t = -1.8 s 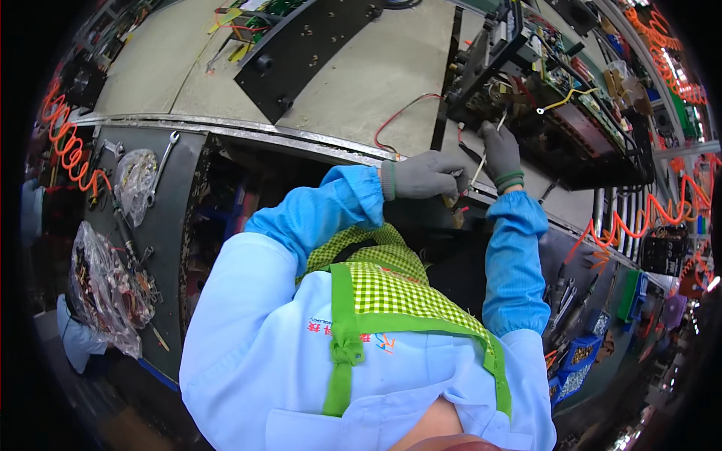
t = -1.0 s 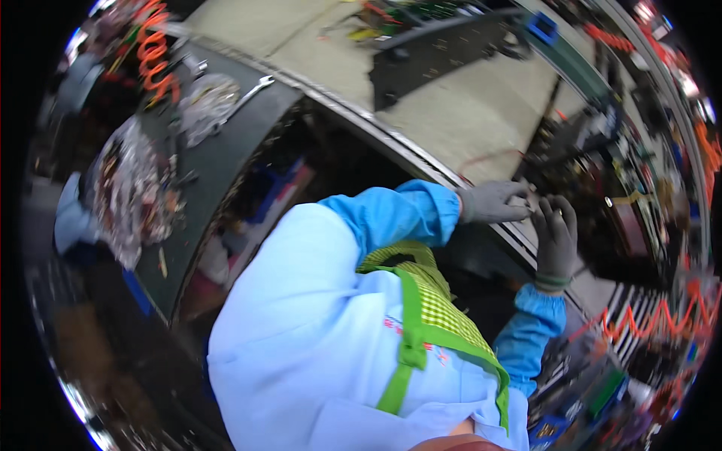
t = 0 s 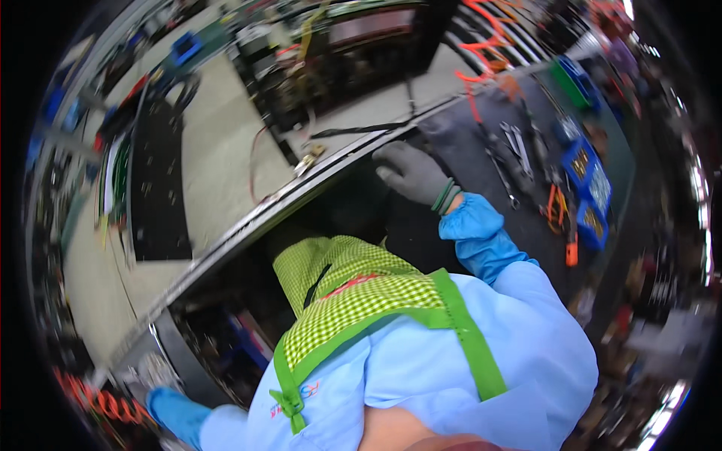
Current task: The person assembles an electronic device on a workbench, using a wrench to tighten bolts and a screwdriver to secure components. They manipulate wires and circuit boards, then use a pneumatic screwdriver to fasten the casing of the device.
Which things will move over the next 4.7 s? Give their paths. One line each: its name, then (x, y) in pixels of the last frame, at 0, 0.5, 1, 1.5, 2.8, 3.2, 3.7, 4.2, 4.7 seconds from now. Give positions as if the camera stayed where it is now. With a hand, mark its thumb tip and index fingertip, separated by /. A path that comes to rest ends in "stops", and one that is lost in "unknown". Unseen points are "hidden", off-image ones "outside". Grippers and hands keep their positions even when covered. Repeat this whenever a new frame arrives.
orange-handled pliers: (556, 206) (556, 206) (552, 193) (554, 166) (331, 99) (327, 101) (326, 103) (325, 99) (322, 97)
left hand: (120, 364)/(121, 368) (76, 292)/(71, 292) (295, 129)/(294, 117) (303, 106)/(303, 98) (309, 95)/(318, 99) (311, 95)/(318, 92) (316, 104)/(316, 98) stops
right hand: (384, 174)/(381, 157) (546, 162)/(552, 157) (547, 202)/(558, 194) (565, 162)/(550, 149) (350, 126)/(342, 101) (345, 128)/(338, 112) (342, 128)/(338, 111) (342, 122)/(337, 102) (339, 117)/(337, 105)

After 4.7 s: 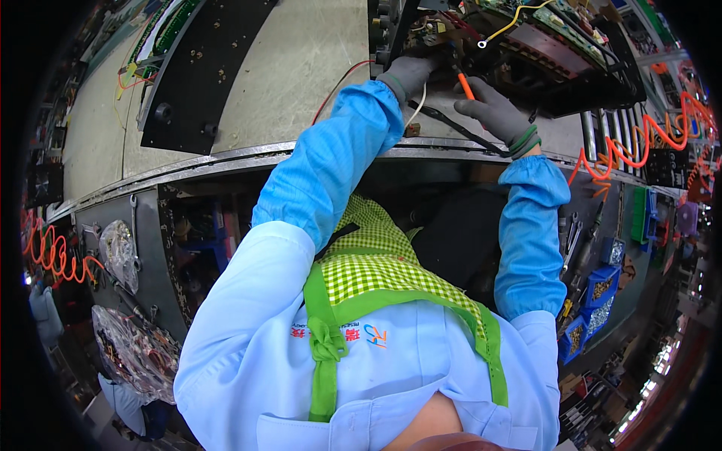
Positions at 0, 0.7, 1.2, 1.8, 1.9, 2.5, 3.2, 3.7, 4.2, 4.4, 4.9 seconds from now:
brass valve with white tube: (412, 130) (412, 130) (412, 130) (412, 130) (412, 130) (412, 130) (399, 142) (401, 148) (398, 149) (153, 197) (165, 380)
orange-handled pliers: (461, 78) (460, 75) (461, 74) (451, 92) (457, 81) (452, 90) (590, 267) (567, 302) stops
left hand: (432, 70)/(440, 60) (427, 73)/(442, 61) (442, 65)/(441, 60) (432, 72)/(435, 67) (433, 72)/(434, 68) (439, 69)/(439, 61) (408, 87)/(414, 77) (426, 106)/(405, 81) (391, 152)/(397, 123) (209, 186)/(187, 136) (178, 371)/(163, 356)
right hand: (456, 104)/(459, 88) (463, 102)/(469, 105) (462, 92)/(473, 87) (452, 89)/(443, 99) (455, 94)/(454, 102) (462, 84)/(451, 104) (587, 258)/(589, 257) (571, 239)/(583, 231) (454, 179)/(462, 159) (436, 160)/(442, 141) (373, 104)/(374, 87)

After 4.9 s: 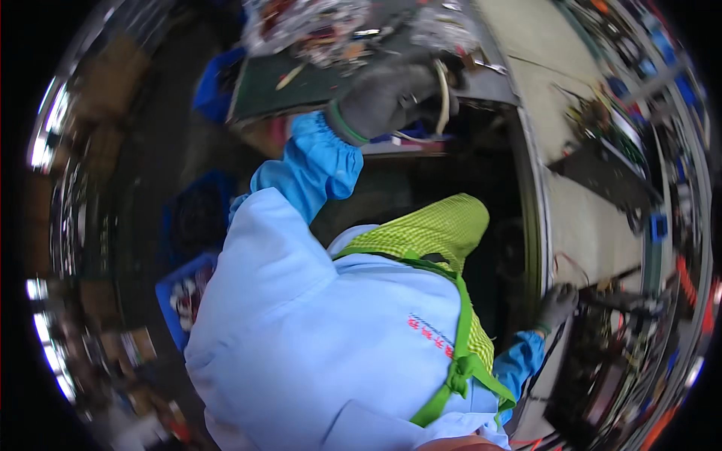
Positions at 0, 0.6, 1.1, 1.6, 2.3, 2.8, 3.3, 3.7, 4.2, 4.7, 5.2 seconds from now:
black electronic device chassis with yellow ground wire: (604, 361) (604, 361) (604, 361) (604, 361) (604, 361) (604, 361) (604, 361) (604, 361) (604, 361) (604, 361) (620, 361)
brass valve with white tube: (444, 79) (282, 213) (289, 232) hidden hidden hidden hidden hidden hidden hidden hidden
left hand: (437, 100)/(451, 86) (274, 215)/(277, 215) (272, 226)/(270, 226) (270, 227)/(264, 225) (545, 281)/(557, 277) (564, 289)/(581, 271) (565, 281)/(582, 265) (564, 282)/(568, 271) (624, 285)/(621, 286) (643, 260)/(634, 257) (613, 279)/(621, 277)
right hand: (561, 287)/(569, 285) (570, 287)/(577, 287) (574, 287)/(579, 287) (573, 295)/(579, 295) (543, 376)/(545, 378) (531, 372)/(547, 382) (533, 396)/(541, 402) (532, 393)/(542, 398) (539, 388)/(545, 388) (542, 383)/(546, 387) (543, 381)/(543, 387)

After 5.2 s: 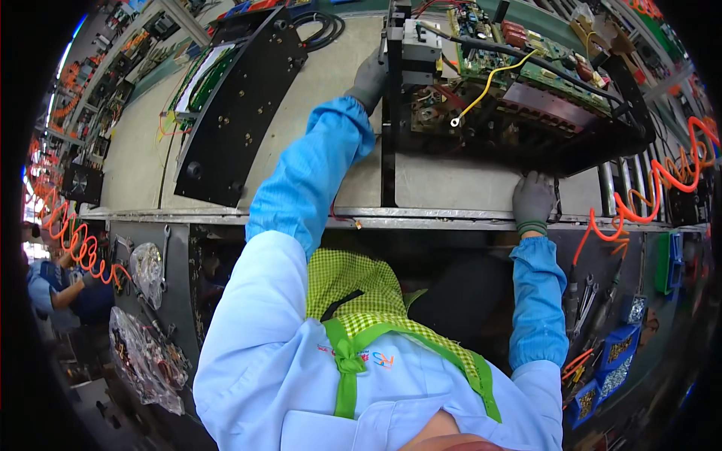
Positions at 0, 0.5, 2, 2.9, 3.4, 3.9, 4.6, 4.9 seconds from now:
black electronic device chassis with yellow ground wire: (508, 96) (519, 93) (527, 100) (546, 111) (533, 100) stops
gray pneumatic screwdriver with orange hose: (571, 304) hidden hidden (574, 292) (661, 312) (485, 301) (472, 245) (449, 221)
left hand: (396, 74)/(395, 59) (411, 140)/(403, 103) (459, 54)/(440, 79) (474, 55)/(440, 56) (593, 310)/(621, 243) (472, 319)/(467, 299) (449, 105)/(466, 57) (457, 100)/(463, 70)
right hand: (523, 179)/(533, 177) (585, 176)/(595, 176) (627, 152)/(632, 137) (564, 309)/(585, 299) (657, 307)/(682, 283) (496, 320)/(504, 276) (467, 287)/(454, 268) (451, 249)/(435, 238)

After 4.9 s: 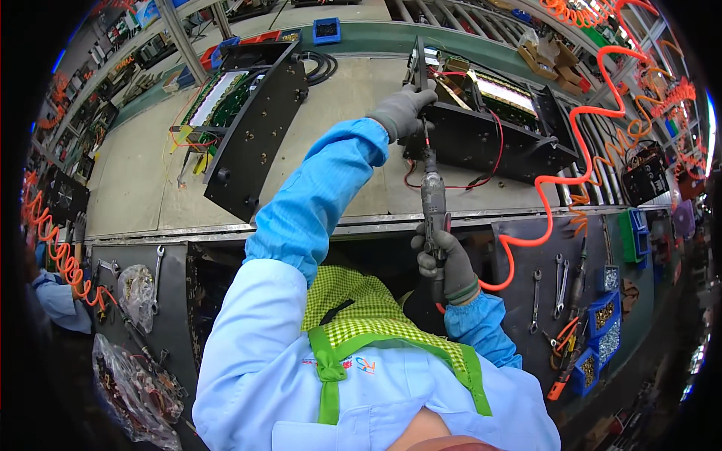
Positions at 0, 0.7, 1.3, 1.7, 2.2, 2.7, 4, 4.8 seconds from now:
gray pneumatic screwdriver with orange hose: (433, 212) (432, 204) (428, 208) (429, 210) (442, 228) (425, 222) (418, 220) (419, 219)
left hand: (428, 125)/(431, 101) (426, 125)/(430, 101) (422, 125)/(431, 98) (423, 108)/(426, 122) (394, 119)/(402, 126) (418, 145)/(400, 117) (425, 145)/(407, 125) (425, 147)/(407, 125)
right hand: (438, 235)/(423, 230) (452, 206)/(419, 215) (445, 208)/(413, 217) (442, 217)/(417, 219) (447, 253)/(424, 239) (426, 244)/(413, 235) (422, 233)/(405, 229) (411, 238)/(410, 235)

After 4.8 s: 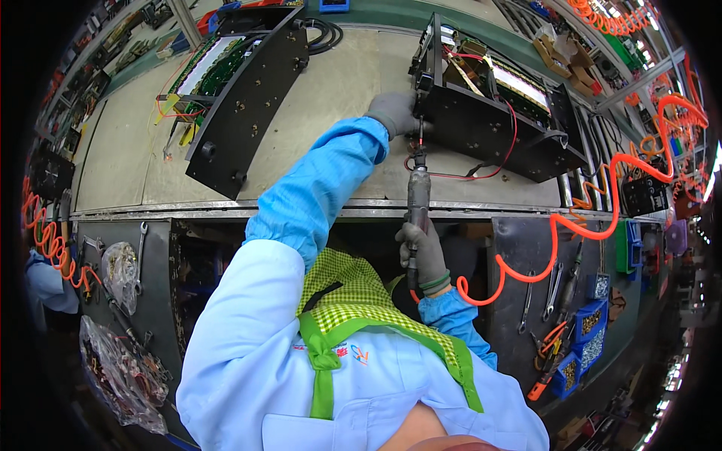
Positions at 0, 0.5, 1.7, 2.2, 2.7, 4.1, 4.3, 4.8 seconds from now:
left hand: (430, 130)/(413, 104) (429, 130)/(412, 105) (425, 121)/(422, 136) (417, 121)/(419, 133) (400, 134)/(393, 112) (411, 143)/(401, 111) stops
right hand: (408, 226)/(407, 223) (405, 227)/(406, 223) (428, 218)/(406, 217) (423, 236)/(410, 231) (411, 228)/(401, 226) (405, 226)/(400, 225) (405, 227)/(402, 226) (402, 222)/(399, 225)

